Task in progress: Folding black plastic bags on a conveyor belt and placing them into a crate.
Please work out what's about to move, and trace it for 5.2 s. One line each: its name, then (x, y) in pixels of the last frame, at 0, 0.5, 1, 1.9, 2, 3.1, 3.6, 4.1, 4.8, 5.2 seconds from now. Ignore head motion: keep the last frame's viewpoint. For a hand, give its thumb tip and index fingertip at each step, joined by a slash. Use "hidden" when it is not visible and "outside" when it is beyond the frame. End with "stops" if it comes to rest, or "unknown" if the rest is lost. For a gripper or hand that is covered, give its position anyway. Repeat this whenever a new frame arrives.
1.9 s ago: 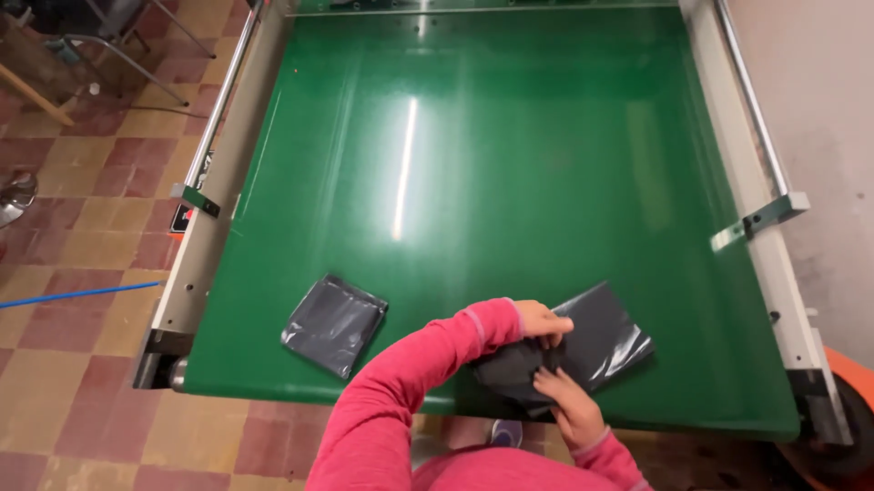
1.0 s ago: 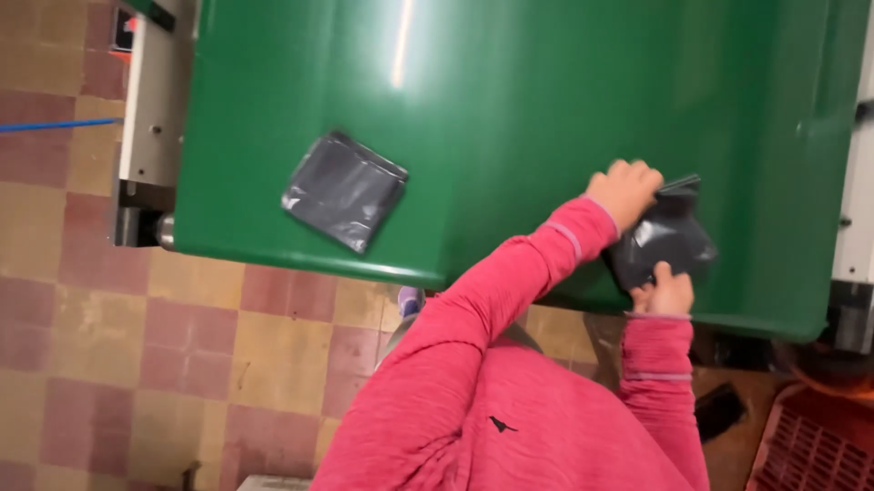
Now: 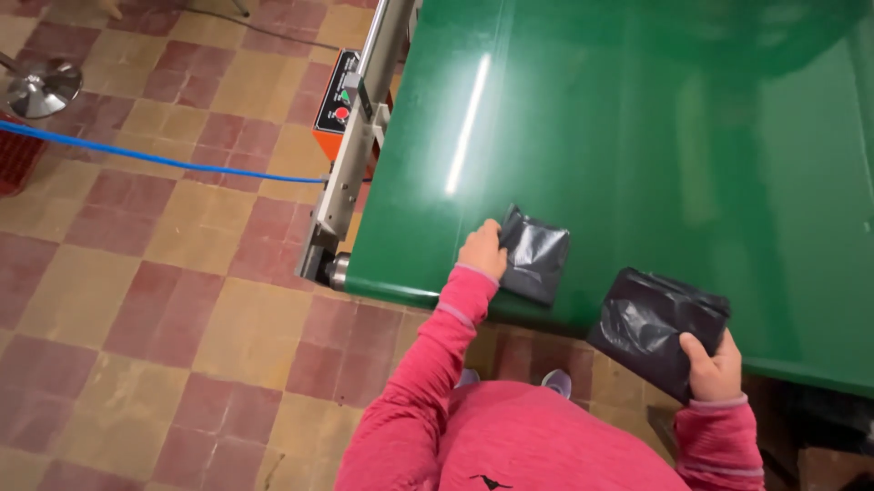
small folded black plastic bag: (533, 256) (570, 262) (602, 252) (576, 246) (581, 244) hidden hidden hidden hidden hidden
folded black plastic bag: (660, 329) (697, 339) (718, 299) (702, 283) (709, 280) (596, 226) (594, 239) (639, 235) stops
glossy black plastic bag: hidden (483, 162) (483, 162) (483, 162) (483, 162) (483, 162) (483, 162) (483, 162) (485, 153) (505, 193)
left hand: (504, 251)/(495, 232) (525, 283)/(531, 265) (561, 263)/(565, 251) (562, 240)/(551, 228) (567, 234)/(558, 224) (577, 229)/(550, 197) (570, 224)/(542, 194) (495, 303)/(479, 246) (490, 273)/(470, 247) (430, 275)/(428, 261)
right hand: (687, 336)/(695, 313) (725, 349)/(735, 327) (748, 306)/(756, 285) (742, 276)/(735, 269) (746, 269)/(742, 260) (602, 231)/(625, 199) (586, 229)/(586, 185) (583, 275)/(592, 227) (519, 263)/(522, 252) (565, 274)/(562, 272)

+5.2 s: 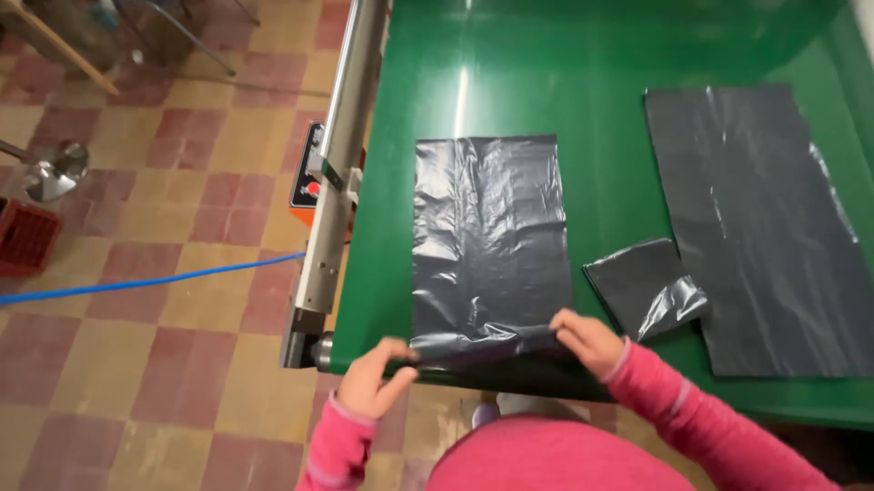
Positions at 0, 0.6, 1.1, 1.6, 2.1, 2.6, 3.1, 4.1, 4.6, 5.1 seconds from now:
glossy black plastic bag: (489, 252) (485, 234) (492, 230) (502, 225) (499, 237) (492, 228) (492, 230) (504, 273) (513, 278) (547, 290)
left hand: (413, 370)/(409, 353) (431, 167)/(420, 160) (351, 193)/(325, 187) (346, 214)/(317, 191) (346, 207)/(332, 202) (491, 219)/(484, 195) (448, 192)/(464, 196) (466, 306)/(460, 304) (498, 252)/(486, 247) (546, 272)/(542, 265)
right hand: (560, 339)/(556, 336) (533, 150)/(540, 135) (519, 161)/(528, 146) (524, 159)/(531, 142) (535, 159)/(540, 147) (539, 160)/(548, 154) (532, 160)/(536, 152) (469, 327)/(463, 301) (531, 302)/(530, 298) (558, 322)/(588, 305)

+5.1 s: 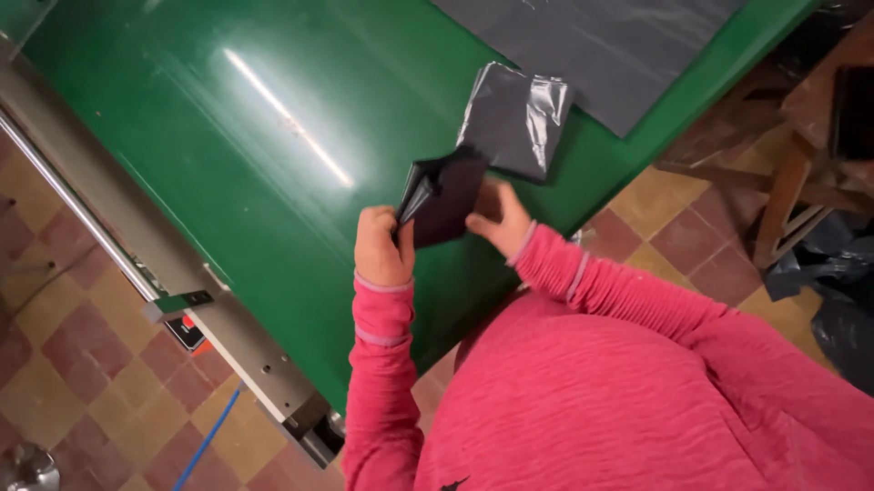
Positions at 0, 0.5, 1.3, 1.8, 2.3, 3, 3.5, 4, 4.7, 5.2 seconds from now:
glossy black plastic bag: (442, 198) (524, 119) (612, 110) outside hidden hidden hidden hidden hidden hidden
dark black plastic bag: (601, 44) (601, 44) (601, 44) (601, 44) (601, 44) outside outside (578, 39) (570, 34) (595, 67)
left hand: (406, 210)/(396, 211) (487, 101)/(468, 101) (593, 109)/(599, 79) (861, 38)/outside (683, 128)/(667, 80) (685, 110)/(647, 76) (642, 118)/(640, 105) (493, 35)/(480, 38) (546, 23)/(524, 20) (493, 119)/(494, 111)
right hand: (471, 219)/(480, 180) (540, 136)/(572, 80) (614, 121)/(641, 34) outside unknown

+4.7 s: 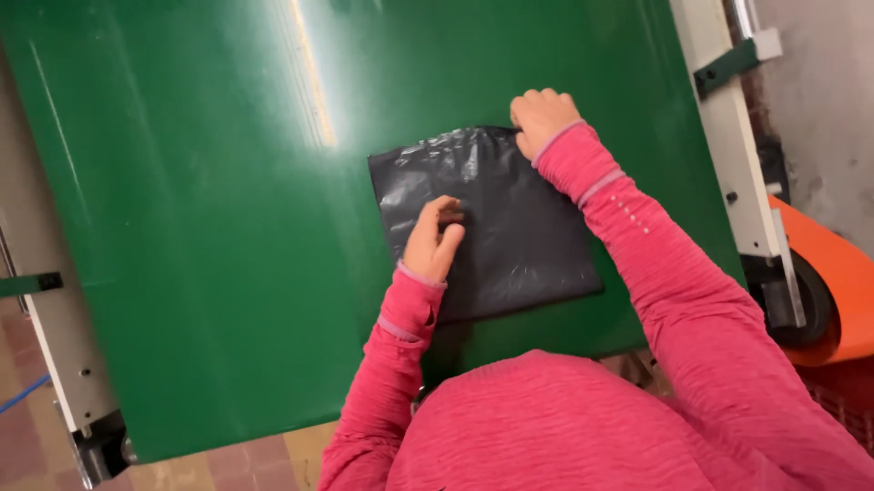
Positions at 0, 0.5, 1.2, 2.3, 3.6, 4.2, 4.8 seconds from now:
dark black plastic bag: (485, 225) (480, 279) (513, 299) (530, 255) outside outside outside
left hand: (453, 219)/(441, 198) (366, 275)/(390, 249) (487, 312)/(487, 319) (515, 249)/(504, 232) outside outside outside
right hand: (523, 135)/(522, 123) (556, 308)/(549, 306) (499, 343)/(489, 325) (544, 291)/(564, 274) outside outside outside

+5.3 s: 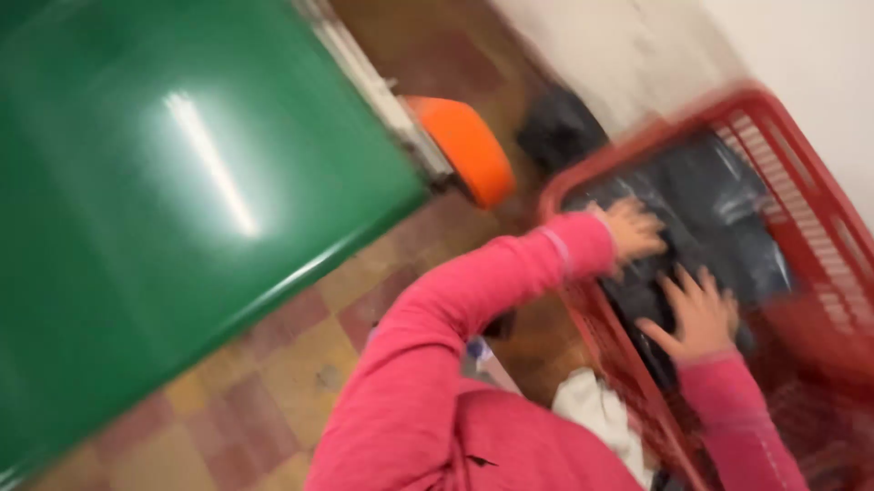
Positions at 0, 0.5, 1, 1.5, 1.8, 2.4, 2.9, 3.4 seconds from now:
left hand: (611, 280)/(659, 252) (298, 375)/(298, 354) outside outside outside outside outside outside
right hand: (639, 324)/(662, 274) (387, 326)/(377, 306) (78, 452)/(50, 449) outside outside outside outside unknown

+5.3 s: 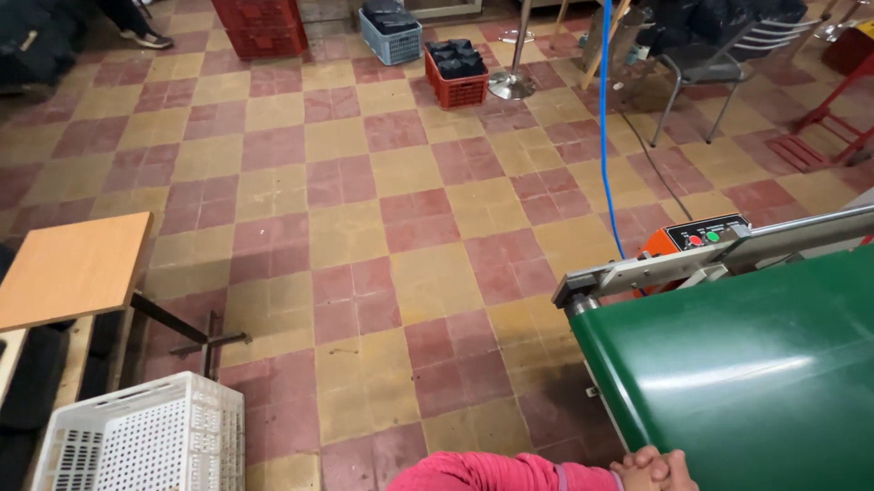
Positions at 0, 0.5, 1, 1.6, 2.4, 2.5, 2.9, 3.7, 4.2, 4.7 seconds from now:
shiny black plastic bag: hidden hidden outside outside (809, 397) (799, 402) (807, 406) (788, 387) (792, 423) (783, 470)

